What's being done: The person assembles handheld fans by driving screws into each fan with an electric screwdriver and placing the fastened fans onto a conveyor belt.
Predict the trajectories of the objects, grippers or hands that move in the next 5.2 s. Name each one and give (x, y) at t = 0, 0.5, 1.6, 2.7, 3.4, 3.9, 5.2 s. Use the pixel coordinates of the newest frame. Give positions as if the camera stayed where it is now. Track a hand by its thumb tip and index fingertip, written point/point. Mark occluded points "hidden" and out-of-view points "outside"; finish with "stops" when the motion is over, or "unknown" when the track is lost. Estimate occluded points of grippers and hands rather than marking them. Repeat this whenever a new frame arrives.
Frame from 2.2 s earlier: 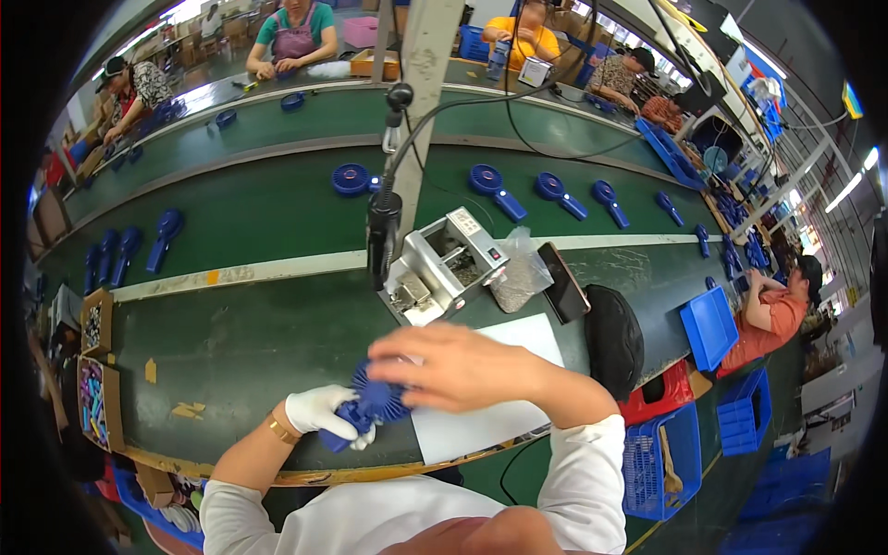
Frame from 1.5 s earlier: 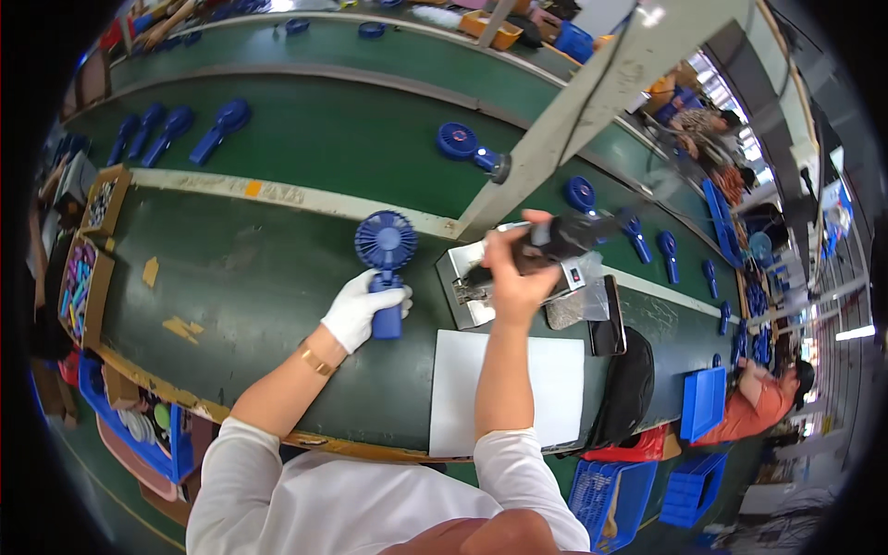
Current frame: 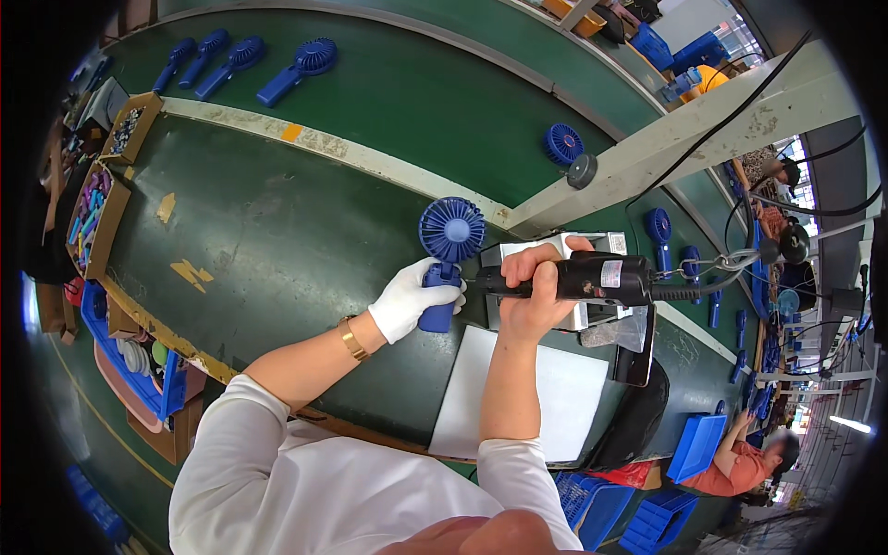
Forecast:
black electric screwdriver: (583, 277) (564, 272) (574, 258) (566, 222) (544, 245) (606, 270) (567, 261)
blue handheld fan: (447, 259) (452, 264) (456, 232) (550, 272) (539, 129) (575, 154) (575, 154)
blue handheld fan: (298, 71) (298, 71) (298, 71) (298, 71) (298, 71) (447, 120) (456, 284)
left hand: (457, 293)/(457, 273) (457, 295)/(458, 278) (449, 291)/(439, 242) (439, 291)/(440, 255) (489, 156)/(492, 132) (422, 152)/(413, 128) (451, 298)/(452, 288)
right hand: (541, 260)/(569, 236) (509, 258)/(541, 232) (514, 248)/(565, 216) (482, 235)/(488, 205) (482, 242)/(538, 206) (542, 251)/(593, 234) (502, 250)/(537, 229)

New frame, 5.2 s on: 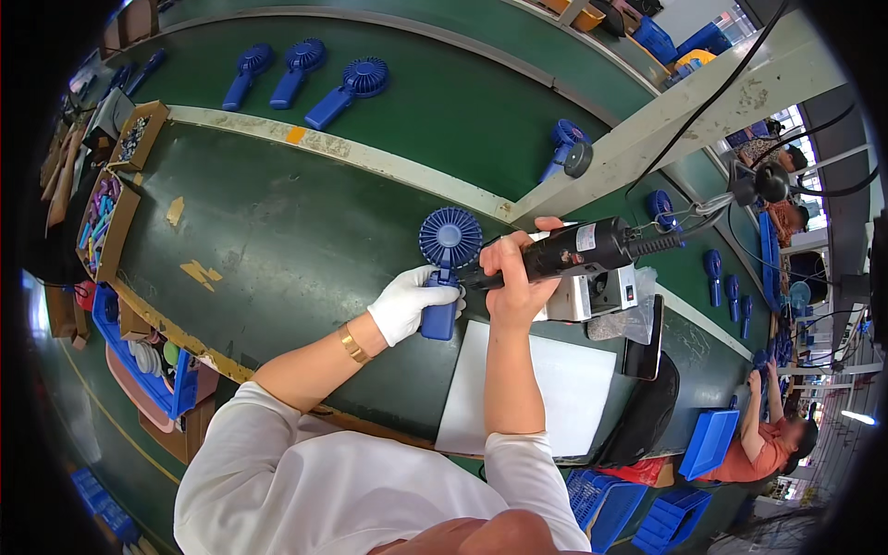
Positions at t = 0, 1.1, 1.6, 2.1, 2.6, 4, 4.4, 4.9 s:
black electric screwdriver: (566, 251) (597, 274) (559, 263) (531, 264) (610, 282) (564, 251) (467, 273) (597, 258)
blue handheld fan: (445, 269) (455, 269) (454, 267) (451, 269) (489, 167) (565, 147) stops
blue handheld fan: (348, 92) (348, 92) (348, 92) (348, 92) (348, 92) (463, 266) (458, 268) (473, 264)
left hand: (455, 292)/(456, 282) (458, 299)/(455, 285) (467, 313)/(463, 298) (466, 311)/(460, 297) (474, 197)/(461, 166) (460, 290)/(462, 282) (445, 283)/(452, 272) (469, 306)/(467, 286)
right hand: (501, 241)/(536, 220) (532, 252)/(569, 236) (483, 250)/(525, 226) (461, 254)/(499, 231) (552, 249)/(597, 239) (503, 240)/(543, 213) (424, 275)/(457, 251) (536, 238)/(578, 224)

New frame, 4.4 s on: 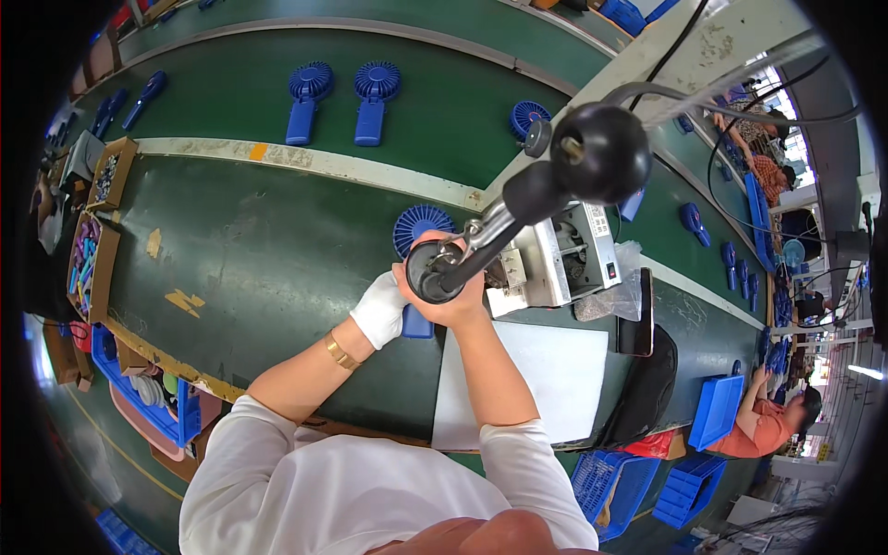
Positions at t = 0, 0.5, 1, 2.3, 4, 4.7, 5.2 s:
black electric screwdriver: (436, 269) (570, 240) (534, 252) (551, 250) (461, 269) (549, 238) (532, 247)
blue handheld fan: (420, 266) (423, 264) (414, 264) (624, 177) stops
blue handheld fan: (373, 101) (373, 101) (373, 101) (448, 115) (416, 267) stops
left hand: (423, 280)/(430, 268) (447, 302)/(444, 281) (452, 308)/(448, 293) (439, 141)/(429, 127) (429, 282)/(432, 268) (450, 303)/(446, 278) (455, 309)/(448, 290)
right hand: (395, 276)/(424, 249) (503, 225)/(546, 206) (458, 241)/(495, 210) (477, 237)/(522, 216) (411, 282)/(428, 245) (482, 245)/(526, 209) (485, 264)/(497, 213)

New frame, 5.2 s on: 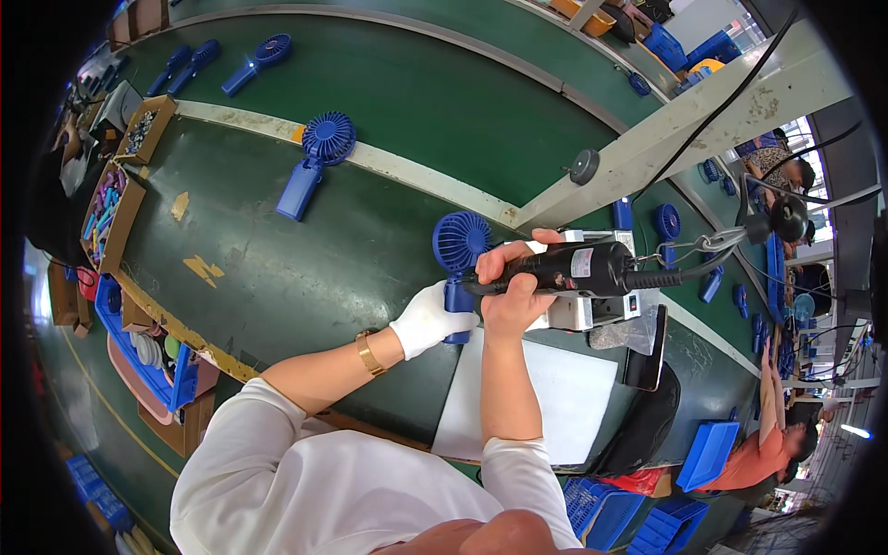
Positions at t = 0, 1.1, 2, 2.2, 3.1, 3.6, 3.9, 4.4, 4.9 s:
black electric screwdriver: (566, 269) (592, 264) (581, 264) (570, 263) (577, 278) (581, 269) (567, 272) (489, 239) (544, 214)
blue handheld fan: (459, 273) (567, 145) stops
blue handheld fan: (316, 164) (327, 155) (466, 269) (465, 268) (475, 285) (457, 269) (455, 272) (498, 278) (565, 159)
left hand: (476, 319)/(470, 300) (354, 169)/(322, 135) (467, 299)/(464, 285) (467, 298)/(466, 283) (478, 319)/(483, 306) (471, 313)/(468, 293) (473, 316)/(467, 298) (449, 299)/(450, 281) (445, 184)/(455, 166)
right hand: (521, 279)/(535, 232) (531, 259)/(569, 233) (550, 276)/(558, 225) (527, 268)/(542, 225) (504, 276)/(552, 239) (533, 261)/(561, 236) (527, 286)/(539, 231) (433, 253)/(465, 227) (496, 241)/(560, 207)

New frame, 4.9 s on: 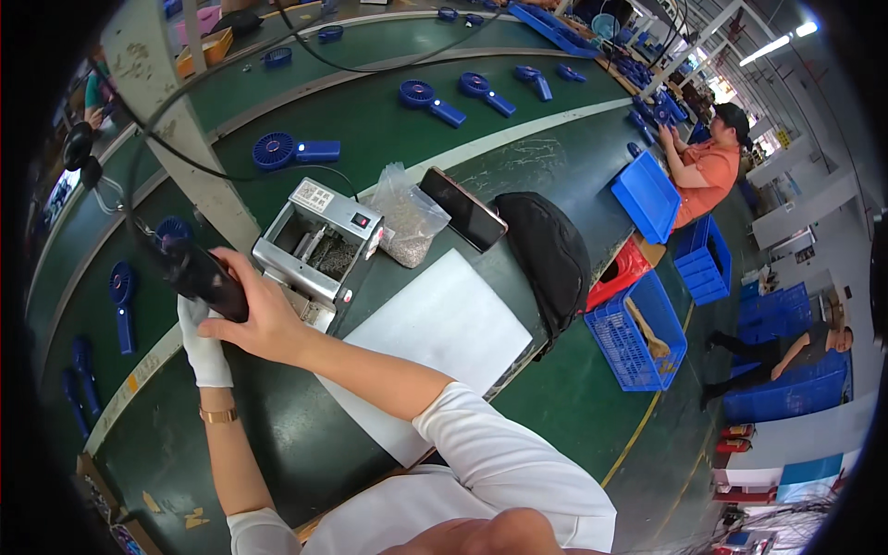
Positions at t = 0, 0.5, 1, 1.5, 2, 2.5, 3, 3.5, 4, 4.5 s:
black electric screwdriver: (205, 280) (221, 268) stops
blue handheld fan: (173, 239) hidden hidden hidden hidden (278, 157) stops
left hand: (202, 307)/(198, 286) (291, 351)/(267, 334) (260, 357)/(235, 351) (258, 354)/(227, 350) (246, 362)/(228, 364) (296, 379)/(275, 367) (250, 504)/(233, 509) (248, 503)/(233, 508) (245, 503)/(230, 508) (254, 526)/(240, 527)
right hand: (205, 333)/(216, 255) (368, 490)/(292, 497) (412, 441)/(358, 450) (382, 492)/(329, 497) outside outside (250, 474)/(260, 477) (245, 473)/(255, 481) (233, 458)/(237, 464) (334, 516)/(291, 531)

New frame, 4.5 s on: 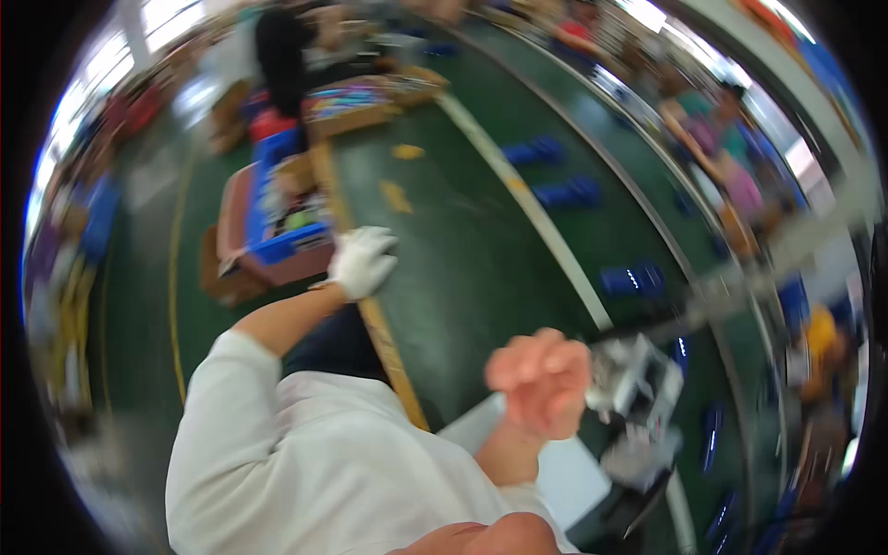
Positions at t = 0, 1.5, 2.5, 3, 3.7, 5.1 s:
black electric screwdriver: (643, 323) (643, 323) (649, 361) (655, 371) (634, 343) (631, 346)
blue handheld fan: (565, 193) (565, 193) (585, 312) (579, 308) (578, 302) (574, 314)
left hand: (388, 258)/(390, 243) (489, 242)/(497, 224) (547, 348)/(546, 348) (545, 355)/(549, 351) (547, 349)/(549, 347) (543, 372)/(543, 366)
right hand: (565, 409)/(542, 362) (625, 309)/(675, 328) (622, 331)/(644, 338) (629, 339)/(653, 348) (601, 319)/(626, 320) (595, 318)/(620, 319)

